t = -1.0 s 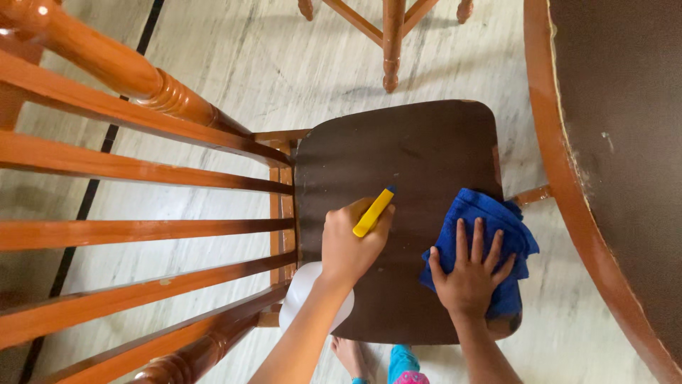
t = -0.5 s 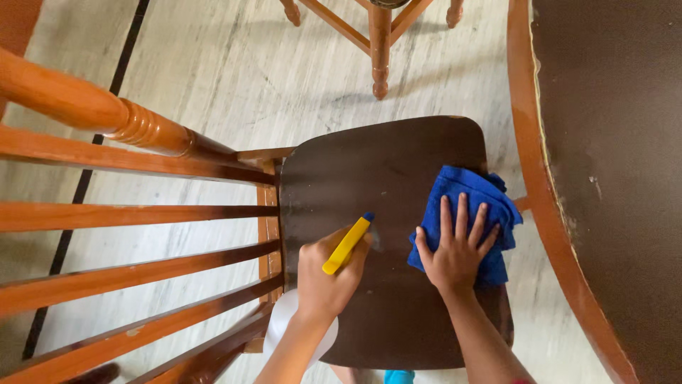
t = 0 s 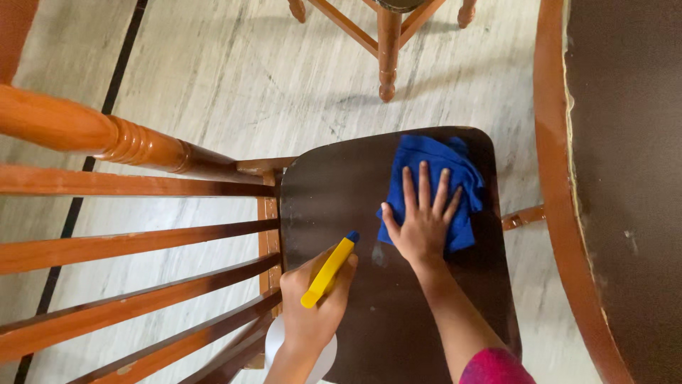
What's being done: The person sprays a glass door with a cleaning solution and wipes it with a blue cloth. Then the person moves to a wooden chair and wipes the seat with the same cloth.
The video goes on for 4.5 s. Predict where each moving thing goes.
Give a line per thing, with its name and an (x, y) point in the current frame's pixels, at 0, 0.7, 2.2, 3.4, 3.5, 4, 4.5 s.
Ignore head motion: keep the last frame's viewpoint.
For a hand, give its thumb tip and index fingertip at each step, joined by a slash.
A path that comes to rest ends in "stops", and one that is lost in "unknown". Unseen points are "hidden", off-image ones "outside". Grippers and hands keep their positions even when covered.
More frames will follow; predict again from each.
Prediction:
blue cloth: (432, 192) (320, 195) (454, 182) (471, 303) (472, 315) (474, 324) (472, 322)
white spray bottle with yellow head: (326, 275) (315, 273) (323, 271) (323, 304) (327, 306) (340, 374) outside
left hand: (350, 258)/(347, 251) (339, 255)/(337, 252) (344, 254)/(343, 250) (348, 291)/(345, 280) (352, 294)/(349, 283) (370, 356)/(355, 372) (324, 378)/outside
right hand: (384, 206)/(407, 170) (291, 228)/(290, 187) (407, 195)/(430, 158) (421, 312)/(439, 276) (421, 323)/(439, 286) (422, 332)/(443, 295) (421, 332)/(441, 293)

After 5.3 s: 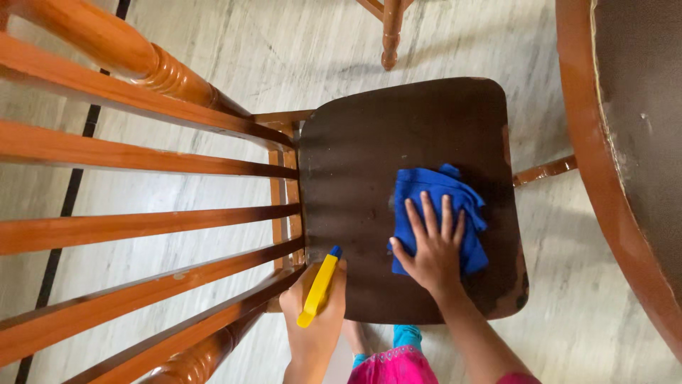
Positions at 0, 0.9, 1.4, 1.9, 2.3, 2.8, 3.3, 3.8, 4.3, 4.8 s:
blue cloth: (438, 220) (352, 196) (344, 244) (373, 267) (437, 261) (504, 260) (505, 258) (478, 198) (408, 168) (345, 155)
white spray bottle with yellow head: (318, 291) (289, 275) (280, 294) (290, 314) (313, 295) (340, 271) (351, 279) (351, 255) (332, 236) (325, 208)
left hand: (340, 267)/(335, 277) (315, 248)/(308, 262) (307, 262)/(301, 275) (321, 281)/(313, 289) (343, 264)/(336, 283) (365, 249)/(352, 272) (374, 260)/(363, 276) (375, 236)/(369, 253) (357, 213)/(350, 224) (352, 182)/(348, 192)
right hand: (393, 239)/(411, 201) (316, 224)/(322, 183) (311, 277)/(313, 232) (338, 296)/(341, 254) (394, 284)/(405, 244) (454, 267)/(475, 233) (453, 263)/(477, 230) (428, 213)/(449, 178) (367, 192)/(380, 152) (321, 192)/(318, 153)

